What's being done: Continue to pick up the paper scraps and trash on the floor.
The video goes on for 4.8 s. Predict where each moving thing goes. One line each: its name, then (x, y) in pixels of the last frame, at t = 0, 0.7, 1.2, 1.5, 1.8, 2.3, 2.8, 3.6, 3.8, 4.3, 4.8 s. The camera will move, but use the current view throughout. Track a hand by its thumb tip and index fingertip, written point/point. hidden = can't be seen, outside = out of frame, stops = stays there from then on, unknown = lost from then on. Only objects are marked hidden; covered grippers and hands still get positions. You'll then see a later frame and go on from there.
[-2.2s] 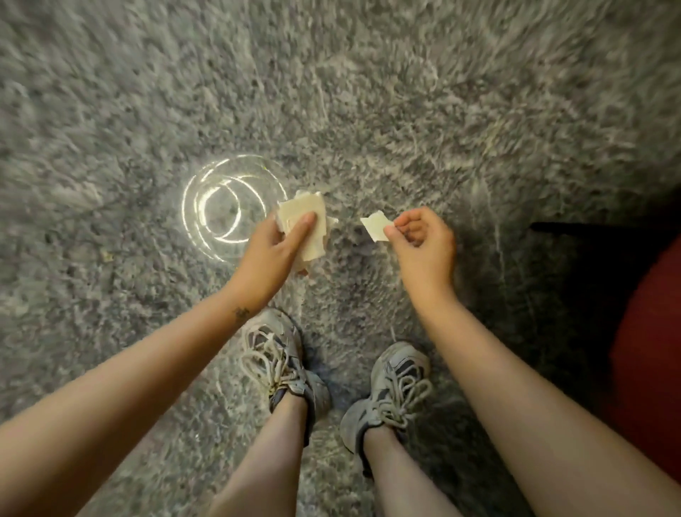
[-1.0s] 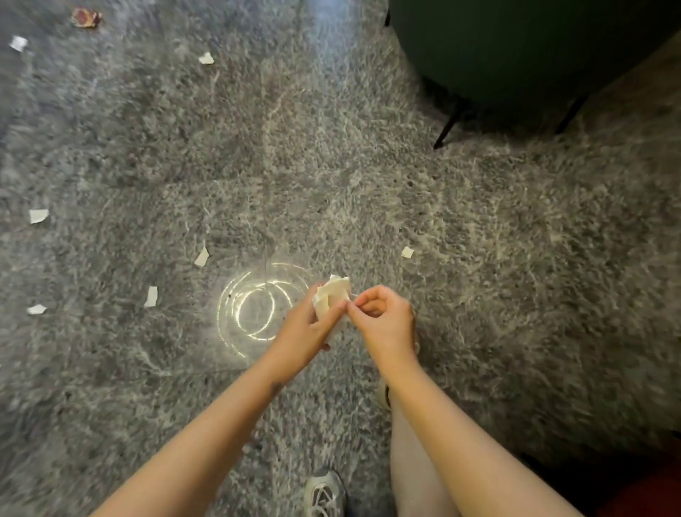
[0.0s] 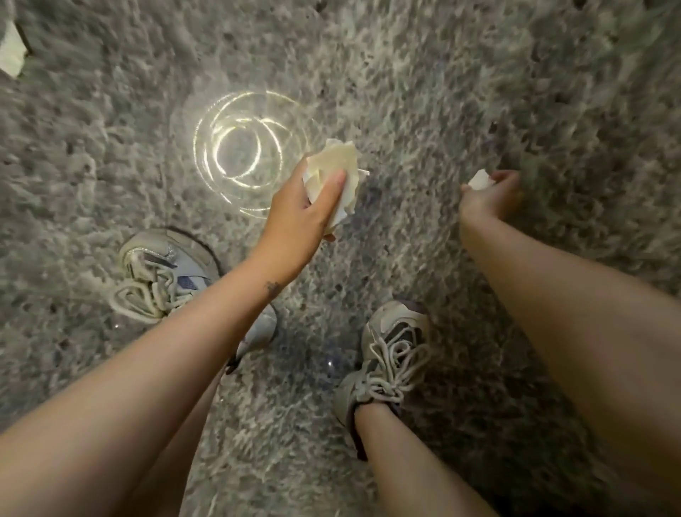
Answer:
stack of white paper scraps: (334, 179) outside outside outside outside outside outside hidden hidden outside outside
small white paper scrap: (480, 180) (214, 91) outside hidden hidden hidden hidden hidden hidden hidden hidden
left hand: (341, 168)/(346, 162) outside outside outside outside outside outside unknown
right hand: (464, 183)/(489, 175) (213, 83)/(211, 69) outside outside (10, 37)/(8, 47) outside outside unknown

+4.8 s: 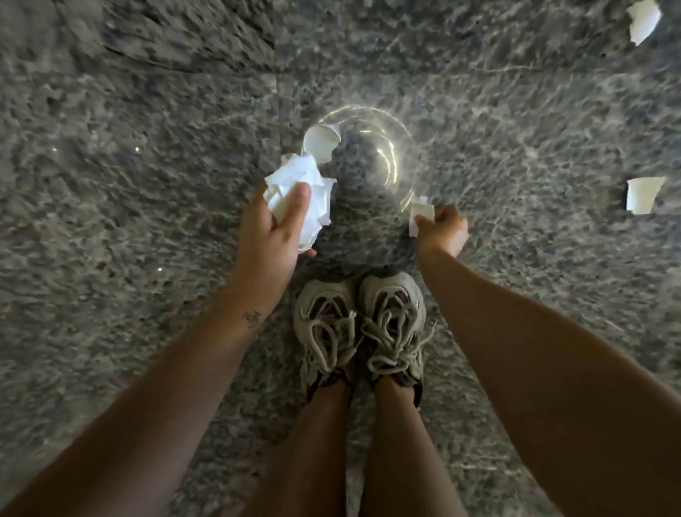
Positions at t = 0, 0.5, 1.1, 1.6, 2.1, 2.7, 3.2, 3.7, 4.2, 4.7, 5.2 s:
stack of white paper scraps: (299, 198) (254, 155) (264, 141) outside outside outside outside outside outside outside hidden
round white paper piece: (321, 142) (315, 140) (339, 150) (608, 202) outside (620, 187) (678, 49) (621, 34) outside outside outside
square white paper scrap: (644, 195) (644, 195) (644, 195) (644, 195) (644, 195) (634, 181) hidden hidden hidden hidden hidden
small curled white paper scrap: (643, 20) (643, 20) (643, 20) (643, 20) (643, 20) (643, 20) (643, 20) (628, 30) hidden hidden hidden
left hand: (300, 182)/(303, 176) (254, 139)/(270, 143) (264, 122)/(277, 122) outside outside outside outside outside outside outside unknown
right hand: (423, 219)/(427, 215) (315, 150)/(326, 117) (335, 154)/(348, 144) (604, 198)/(625, 194) outside (626, 185)/(636, 183) (666, 59)/outside (629, 45)/(637, 31) outside outside outside

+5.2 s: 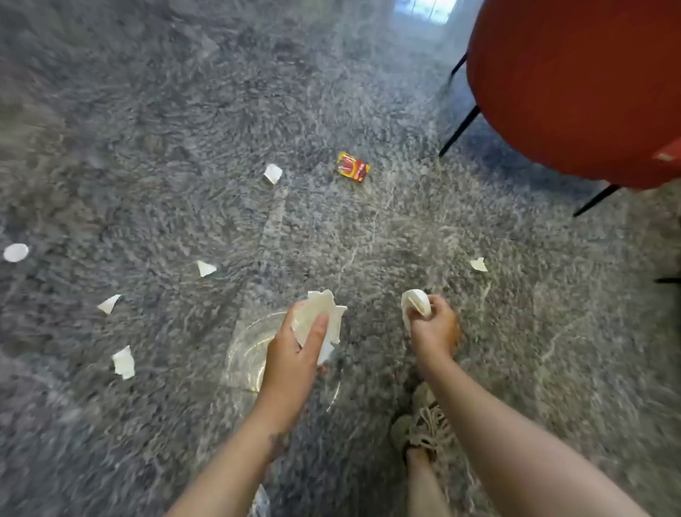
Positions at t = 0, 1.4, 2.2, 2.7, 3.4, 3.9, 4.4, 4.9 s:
stack of white paper scraps: (318, 323) (426, 232) (363, 174) (341, 186) (291, 195) (272, 184) (283, 189) (278, 191)
round white paper piece: (416, 305) (476, 263) (381, 161) (350, 173) (297, 159) (277, 163) (280, 172) (276, 179)
red and yellow snack wrapper: (352, 166) (352, 166) (352, 166) (348, 169) (296, 159) (276, 167) (279, 177) (272, 182)
left hand: (324, 318)/(323, 300) (431, 229)/(428, 231) (365, 167)/(360, 170) (339, 182)/(337, 182) (288, 189)/(288, 193) (273, 174)/(275, 172) (269, 175)/(278, 173) (280, 175)/(275, 177)
right hand: (409, 307)/(412, 303) (479, 263)/(485, 261) (380, 161)/(382, 157) (351, 173)/(349, 166) (301, 163)/(290, 150) (279, 169)/(268, 151) (282, 179)/(268, 163) (287, 190)/(266, 168)

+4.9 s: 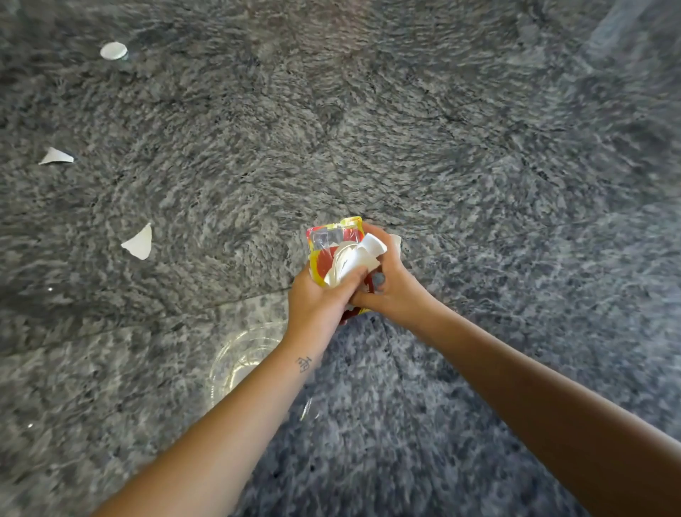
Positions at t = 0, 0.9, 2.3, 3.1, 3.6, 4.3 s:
stack of white paper scraps: (326, 280) (315, 267) hidden hidden hidden hidden
round white paper piece: (351, 261) (332, 283) outside outside outside outside
red and yellow snack wrapper: (337, 256) (329, 267) outside outside outside outside
large square white paper scrap: (396, 245) (382, 255) (128, 236) outside (2, 151) (42, 56)
triangular white paper scrap: (138, 243) (138, 243) (152, 240) hidden hidden hidden
pointed white paper scrap: (55, 157) (55, 157) (55, 157) (55, 157) (33, 164) hidden
left hand: (363, 264)/(354, 256) (322, 292)/(306, 257) outside outside outside outside
right hand: (343, 296)/(359, 228) (375, 259)/(390, 232) (136, 238)/(145, 224) outside (23, 164)/(21, 135) (41, 58)/(73, 57)

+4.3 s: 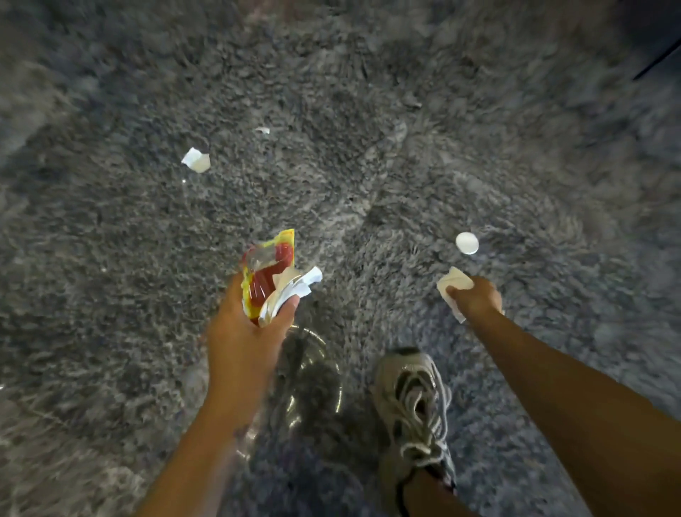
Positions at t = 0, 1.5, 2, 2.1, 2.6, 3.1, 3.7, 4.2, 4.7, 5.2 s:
round white paper piece: (287, 292) (131, 79) (120, 94) (129, 89) (146, 62) outside hidden hidden hidden hidden
red and yellow snack wrapper: (268, 274) (113, 70) (107, 87) (116, 81) (133, 54) outside hidden hidden hidden hidden
large square white paper scrap: (454, 291) (193, 151) (196, 151) (223, 139) (263, 142) outside hidden hidden hidden hidden
folded white paper scrap: (196, 160) (191, 151) (196, 153) (223, 141) hidden hidden hidden hidden hidden hidden
left hand: (297, 294)/(278, 265) (129, 71)/(125, 82) (124, 91)/(116, 92) (133, 85)/(126, 87) (150, 57)/(144, 62) outside unknown
right hand: (449, 286)/(465, 284) (189, 155)/(195, 153) (200, 151)/(194, 147) (225, 142)/(222, 126) (263, 138)/(269, 131) outside unknown

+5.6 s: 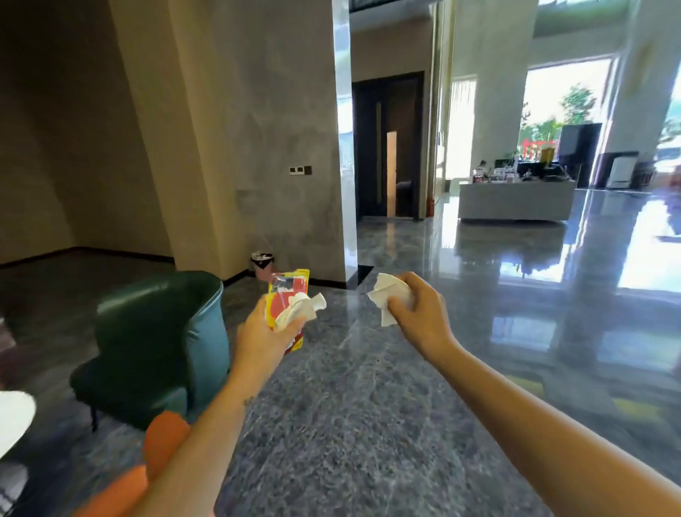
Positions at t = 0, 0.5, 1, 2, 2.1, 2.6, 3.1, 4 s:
round white paper piece: (299, 309) (313, 238) (284, 217) (254, 207) (252, 206) (243, 199) (239, 200) (254, 212)
red and yellow snack wrapper: (285, 300) (307, 232) (280, 213) (252, 205) (250, 204) (240, 198) (237, 199) (253, 211)
large square white paper scrap: (389, 296) (359, 218) (312, 206) (270, 201) (267, 200) (259, 196) (255, 199) (264, 214)
left hand: (307, 310)/(291, 300) (318, 239)/(307, 234) (287, 218)/(281, 215) (256, 207)/(253, 206) (254, 206)/(251, 205) (244, 199)/(241, 200) (240, 201)/(238, 200) (253, 212)/(253, 213)
right hand: (388, 296)/(387, 287) (359, 219)/(358, 214) (312, 207)/(312, 204) (270, 201)/(271, 200) (268, 200)/(268, 199) (259, 197)/(260, 196) (255, 198)/(255, 197) (264, 214)/(264, 212)

